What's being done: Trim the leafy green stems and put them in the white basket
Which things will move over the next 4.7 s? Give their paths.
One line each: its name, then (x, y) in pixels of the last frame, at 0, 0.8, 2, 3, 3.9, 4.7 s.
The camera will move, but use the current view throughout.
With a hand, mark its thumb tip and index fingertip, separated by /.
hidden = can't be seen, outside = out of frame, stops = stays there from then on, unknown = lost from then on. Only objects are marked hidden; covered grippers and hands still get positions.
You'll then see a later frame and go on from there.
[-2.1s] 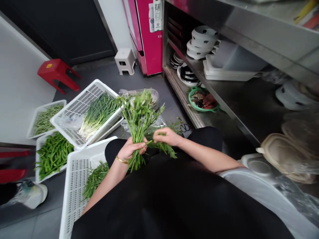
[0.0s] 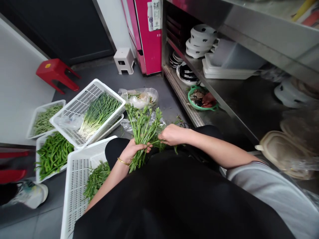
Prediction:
bunch of leafy green stems: (141, 133) (125, 131) (133, 128) (135, 129) (137, 126) (133, 131)
handful of trimmed leafy sprigs: (168, 145) (182, 135) hidden (168, 141) (162, 137) hidden
left hand: (149, 147)/(150, 143) (135, 143)/(135, 140) (144, 138)/(144, 136) (146, 141)/(145, 139) (148, 139)/(147, 138) (142, 145)/(142, 142)
right hand: (162, 141)/(165, 140) (170, 125)/(172, 128) (163, 131)/(163, 132) (155, 134)/(156, 136) (153, 124)/(158, 126) (161, 129)/(161, 129)

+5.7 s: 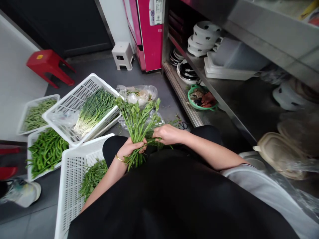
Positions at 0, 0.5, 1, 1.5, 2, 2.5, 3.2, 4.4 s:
bunch of leafy green stems: (137, 129) (135, 125) (131, 129) (143, 123) (138, 120) (132, 127) (140, 124) (139, 123)
handful of trimmed leafy sprigs: (164, 143) (170, 117) hidden hidden hidden hidden hidden hidden
left hand: (144, 144)/(146, 143) (145, 137)/(145, 133) (139, 135)/(142, 134) (150, 138)/(153, 133) (148, 133)/(148, 129) (142, 137)/(142, 136) (151, 140)/(149, 136) (147, 140)/(148, 136)
right hand: (157, 140)/(155, 140) (164, 101)/(161, 103) (111, 138)/(109, 132) (154, 129)/(152, 124) (169, 125)/(166, 115) (157, 129)/(160, 128) (153, 139)/(153, 139) (155, 125)/(154, 124)

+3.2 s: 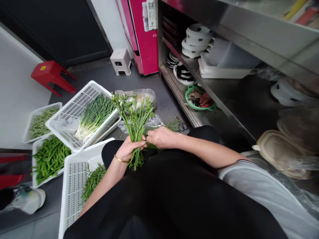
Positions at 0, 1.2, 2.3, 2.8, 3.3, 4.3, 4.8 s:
handful of trimmed leafy sprigs: hidden hidden hidden (174, 129) (160, 131) (186, 124) (171, 140)
left hand: (147, 143)/(145, 139) (143, 144)/(144, 139) (143, 143)/(141, 144) (143, 138)/(146, 139) (146, 133)/(147, 131) (144, 144)/(143, 144) (145, 143)/(145, 142)
right hand: (148, 142)/(149, 142) (151, 128)/(150, 127) (155, 130)/(154, 131) (168, 115)/(169, 122) (146, 123)/(150, 124) (172, 114)/(167, 118) (156, 133)/(158, 136)

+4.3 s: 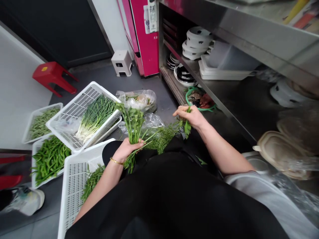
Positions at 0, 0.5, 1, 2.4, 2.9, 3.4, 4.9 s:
bunch of leafy green stems: (133, 133) (136, 132) (140, 127) (144, 124) (140, 129) (131, 131) (138, 133)
handful of trimmed leafy sprigs: (186, 124) (172, 141) hidden hidden hidden (180, 133) (173, 144)
left hand: (145, 145)/(144, 144) (146, 144)/(146, 143) (150, 139)/(148, 140) (151, 137)/(154, 134) (145, 139)/(151, 137) (142, 143)/(142, 143) (147, 145)/(147, 147)
right hand: (172, 115)/(168, 119) (157, 134)/(159, 137) (161, 132)/(160, 133) (155, 134)/(156, 133) (153, 128)/(151, 126) (168, 115)/(168, 119) (156, 143)/(157, 141)

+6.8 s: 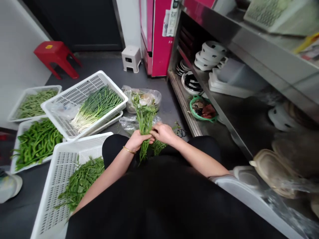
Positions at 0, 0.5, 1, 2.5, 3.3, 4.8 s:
bunch of leafy green stems: (145, 125) (155, 127) (147, 128) (147, 129) (145, 129) (151, 130)
left hand: (155, 136)/(154, 134) (163, 140)/(160, 134) (153, 138)/(154, 132) (154, 140)/(154, 135) (151, 138)/(152, 134) (158, 137)/(158, 136)
right hand: (152, 131)/(155, 132) (156, 133)/(157, 133) (178, 132)/(178, 134) (186, 105)/(182, 104) (179, 123)/(180, 122) (177, 117)/(173, 123)

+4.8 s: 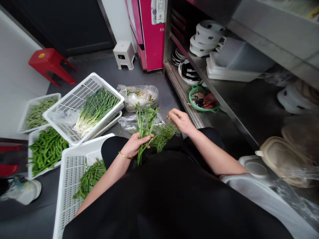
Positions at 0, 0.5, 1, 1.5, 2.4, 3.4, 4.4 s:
bunch of leafy green stems: (144, 130) (140, 128) (135, 131) (134, 133) (136, 132) stops
handful of trimmed leafy sprigs: hidden hidden hidden (169, 127) (205, 127) (187, 119) (190, 124)
left hand: (151, 137)/(152, 136) (148, 136)/(150, 136) (143, 136)/(143, 138) (143, 144)/(142, 140) (144, 136)/(142, 135) (146, 138)/(148, 138) (146, 140)/(144, 140)
right hand: (169, 115)/(166, 120) (160, 127)/(157, 124) (161, 128)/(160, 127) (161, 130)/(157, 124) (184, 112)/(176, 121) (178, 108)/(178, 115) (177, 113)/(174, 121)

